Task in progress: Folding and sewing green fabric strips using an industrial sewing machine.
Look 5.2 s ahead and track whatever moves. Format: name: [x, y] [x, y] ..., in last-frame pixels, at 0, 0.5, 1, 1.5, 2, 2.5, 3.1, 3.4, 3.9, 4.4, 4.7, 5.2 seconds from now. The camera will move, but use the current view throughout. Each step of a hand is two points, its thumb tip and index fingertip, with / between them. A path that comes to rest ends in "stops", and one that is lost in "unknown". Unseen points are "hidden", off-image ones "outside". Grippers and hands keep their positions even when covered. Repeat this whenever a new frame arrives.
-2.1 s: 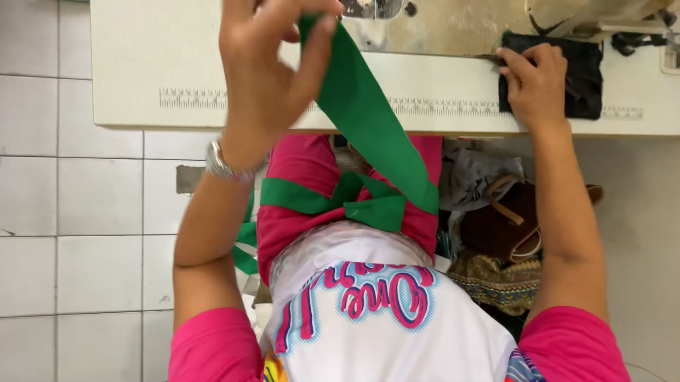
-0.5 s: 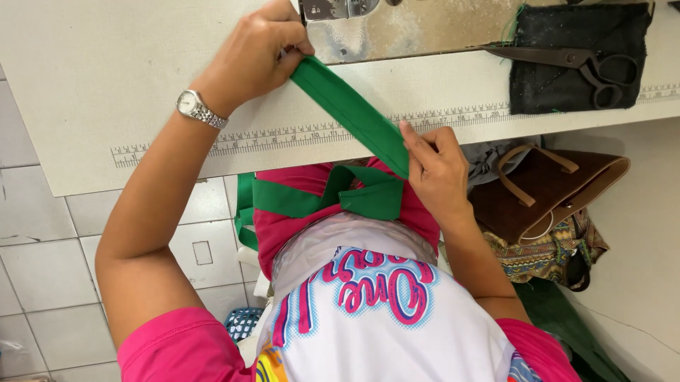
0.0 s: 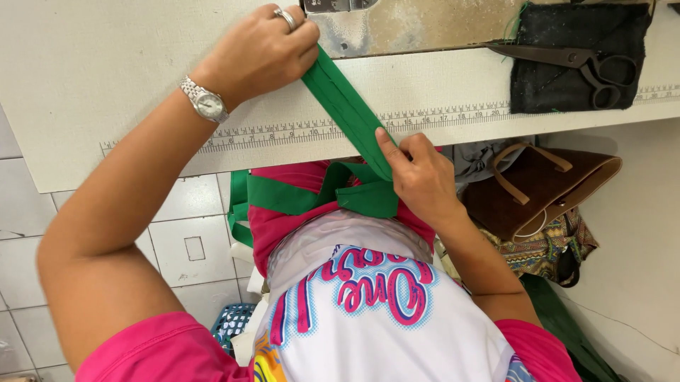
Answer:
green fabric strip: [353, 115] [347, 108] [347, 105] [349, 102] [349, 99] [354, 91] [354, 89] [355, 88] [356, 92] [358, 96] [368, 100] [367, 100]
left hand: [318, 41]/[298, 49] [326, 59]/[301, 50] [335, 64]/[332, 46] [336, 74]/[347, 40] [337, 99]/[345, 41] [332, 77]/[337, 42] [344, 43]/[328, 36] [347, 42]/[335, 36] [335, 30]/[332, 43] [352, 60]/[339, 28] [356, 57]/[340, 32] [357, 58]/[345, 17]
right hand: [405, 151]/[381, 131] [363, 134]/[378, 142] [366, 130]/[362, 107] [368, 132]/[364, 104] [325, 157]/[358, 113] [385, 138]/[367, 111] [373, 115]/[366, 95] [368, 111]/[364, 99] [352, 116]/[373, 108] [363, 111]/[365, 96] [386, 41]/[362, 15] [374, 17]/[342, 12]

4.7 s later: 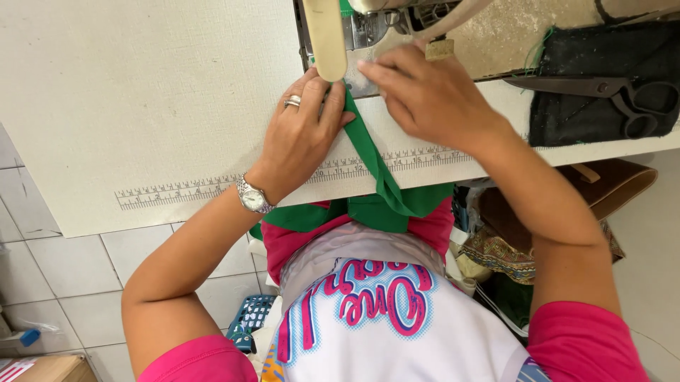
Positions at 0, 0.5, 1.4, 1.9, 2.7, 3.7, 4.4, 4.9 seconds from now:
green fabric strip: [370, 154] [369, 151] [364, 141] [371, 142] [382, 173] [364, 171] [362, 142] [368, 155]
left hand: [356, 113]/[340, 84] [358, 112]/[344, 70] [357, 92]/[362, 51] [364, 86]/[363, 38] [388, 217]/[383, 200] [369, 229]/[364, 224] [366, 214]/[370, 196] [362, 149]/[367, 130]
right hand: [390, 87]/[363, 64] [376, 62]/[342, 58] [397, 58]/[364, 44] [398, 53]/[363, 36] [398, 224]/[398, 215] [370, 210]/[368, 207] [367, 195]/[373, 196] [365, 131]/[372, 132]

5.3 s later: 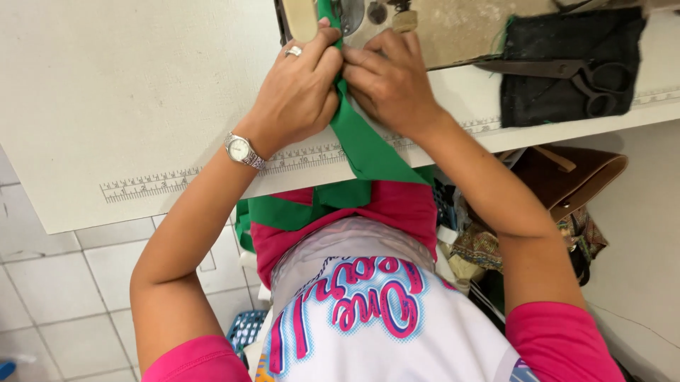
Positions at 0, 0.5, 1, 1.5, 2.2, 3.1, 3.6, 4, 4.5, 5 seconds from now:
green fabric strip: [356, 136] [362, 164] [339, 215] [349, 164] [350, 122] [341, 134] [358, 147] [334, 156] [340, 179] [345, 140]
left hand: [331, 82]/[333, 69] [375, 191]/[377, 166] [353, 255]/[350, 250] [348, 182]/[342, 179] [361, 192]/[359, 166] [335, 98]/[342, 74] [356, 106]/[329, 60] [341, 175]/[335, 165] [338, 197]/[330, 192] [351, 200]/[352, 184]
right hand: [337, 74]/[343, 65] [383, 139]/[387, 107] [349, 215]/[338, 211] [356, 205]/[350, 200] [360, 200]/[357, 198] [345, 97]/[341, 99] [345, 73]/[341, 73] [360, 130]/[373, 97] [349, 189]/[345, 188] [351, 183]/[349, 182]

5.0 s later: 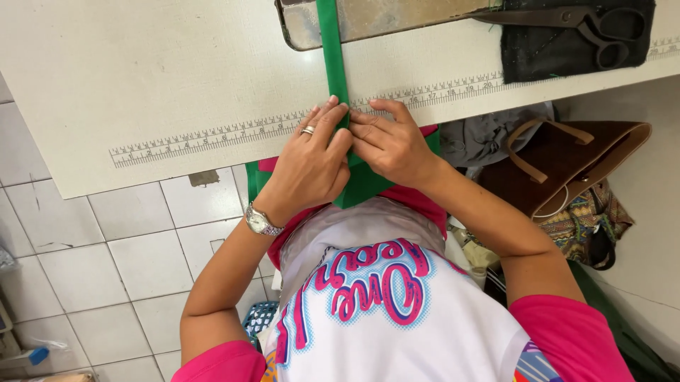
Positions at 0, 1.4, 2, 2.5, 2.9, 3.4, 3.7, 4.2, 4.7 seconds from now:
green fabric strip: [338, 93] [337, 82] [332, 126] [341, 123] [343, 113] [343, 99] [332, 97] [327, 103] [330, 114]
left hand: [347, 155]/[347, 139] [318, 20]/[317, 11] [338, 166]/[344, 154] [350, 175]/[335, 172] [351, 127]/[346, 87] [355, 92]/[347, 53] [346, 53]/[337, 19] [317, 21]/[315, 12] [339, 125]/[327, 117]
right hand: [346, 138]/[345, 139] [330, 11]/[333, 11] [350, 99]/[354, 68] [347, 145]/[342, 146] [348, 140]/[345, 141] [341, 96]/[344, 105] [336, 57]/[339, 63] [333, 26]/[322, 16] [340, 101]/[335, 86]

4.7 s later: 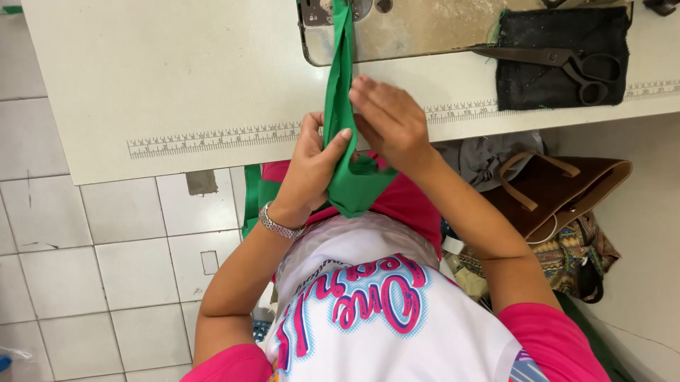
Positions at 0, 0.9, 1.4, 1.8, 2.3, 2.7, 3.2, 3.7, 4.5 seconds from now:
green fabric strip: [340, 119] [350, 56] [340, 108] [361, 100] [346, 128] [350, 91] [354, 84] [347, 87] [342, 89]
left hand: [347, 130]/[337, 122] [352, 117]/[353, 101] [347, 49]/[343, 38] [348, 60]/[337, 61] [356, 144]/[354, 137] [346, 150]/[346, 143] [351, 113]/[363, 98] [334, 47]/[342, 30] [348, 111]/[336, 103]
right hand: [350, 107]/[348, 92] [354, 107]/[353, 111] [351, 45]/[356, 54] [350, 40]/[345, 31] [352, 109]/[344, 98] [353, 133]/[353, 131] [353, 100]/[357, 105] [347, 46]/[351, 49] [371, 97]/[363, 80]

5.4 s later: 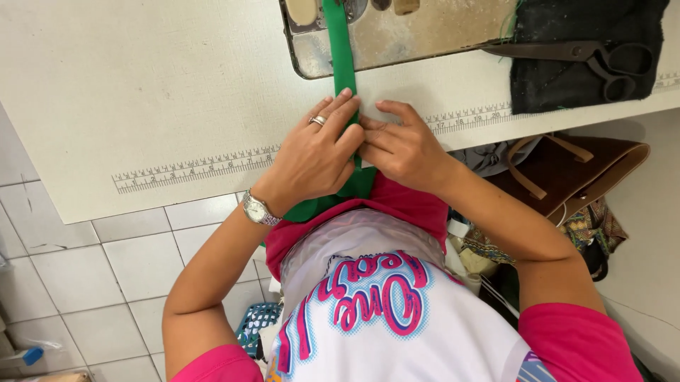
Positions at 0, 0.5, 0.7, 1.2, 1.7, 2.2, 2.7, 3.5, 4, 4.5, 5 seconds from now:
green fabric strip: [343, 69] [336, 30] [339, 40] [339, 50] [337, 40] [336, 37] [335, 18] [337, 18] [334, 11] outside outside
left hand: [355, 148]/[358, 135] [345, 84]/[345, 80] [338, 81]/[339, 73] [325, 74]/[326, 77] [347, 99]/[346, 100] [345, 96]/[344, 101] [340, 75]/[344, 81] [326, 47]/[336, 44] [338, 56]/[334, 58] [328, 38]/[338, 32] [345, 51]/[360, 8]
right hand: [354, 146]/[357, 149] [353, 76]/[358, 85] [352, 80]/[350, 83] [346, 88]/[352, 71] [349, 93]/[354, 98] [347, 98]/[352, 107] [351, 70]/[361, 89] [345, 51]/[353, 58] [354, 53]/[353, 62] [364, 60]/[348, 42] [354, 60]/[350, 24]

